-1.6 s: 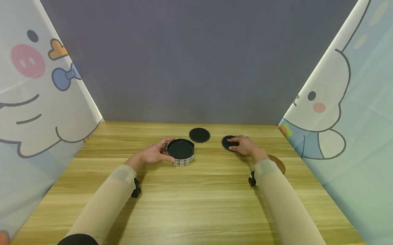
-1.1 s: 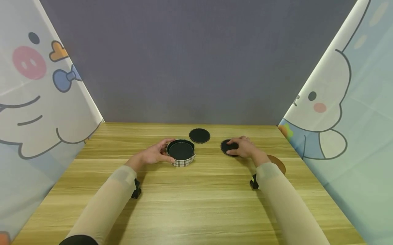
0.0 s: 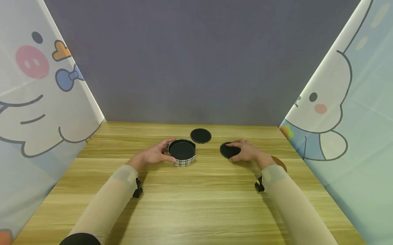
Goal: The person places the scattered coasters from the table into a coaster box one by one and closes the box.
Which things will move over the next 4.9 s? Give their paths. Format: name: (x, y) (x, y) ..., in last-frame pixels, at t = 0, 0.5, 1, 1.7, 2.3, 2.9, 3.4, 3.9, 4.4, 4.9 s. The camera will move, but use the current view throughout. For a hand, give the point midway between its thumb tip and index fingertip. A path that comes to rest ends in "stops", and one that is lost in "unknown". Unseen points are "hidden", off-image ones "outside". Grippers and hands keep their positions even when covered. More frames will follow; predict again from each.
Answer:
black round coaster: (230, 150) (227, 149) (215, 146) (199, 145) (186, 148) (181, 149) stops
right hand: (228, 154) (225, 153) (212, 149) (195, 149) (182, 151) (177, 154) (179, 154) (187, 146) (200, 142) (203, 146)

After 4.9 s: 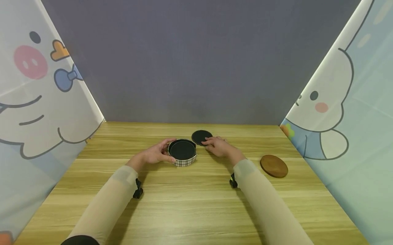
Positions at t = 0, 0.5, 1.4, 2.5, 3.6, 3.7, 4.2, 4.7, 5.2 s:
black round coaster: (202, 137) (205, 142) (212, 150) (212, 150) (218, 150) (218, 150) (212, 149) (199, 148) (184, 149)
right hand: (203, 146) (207, 152) (214, 161) (209, 156) (216, 152) (216, 152) (209, 151) (195, 150) (181, 151)

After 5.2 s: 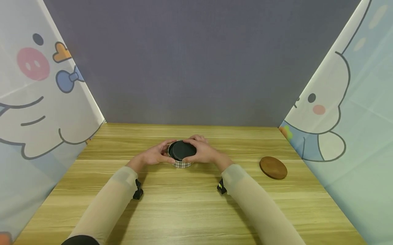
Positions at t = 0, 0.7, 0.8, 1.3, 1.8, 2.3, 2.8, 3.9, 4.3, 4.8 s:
brown wooden round lid: (273, 167) (273, 167) (273, 167) (273, 167) (273, 167) (273, 167) (273, 167) (272, 166) (267, 164) (253, 160)
right hand: (181, 152) (178, 152) (179, 152) (180, 152) (197, 154) (224, 156) (256, 164) (272, 169) (267, 166) (253, 162)

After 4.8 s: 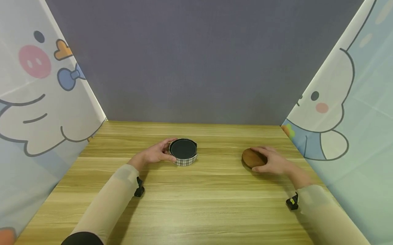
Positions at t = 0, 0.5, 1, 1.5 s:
brown wooden round lid: (254, 159) (233, 156) (207, 148) (188, 146)
right hand: (254, 161) (232, 158) (204, 149) (184, 147)

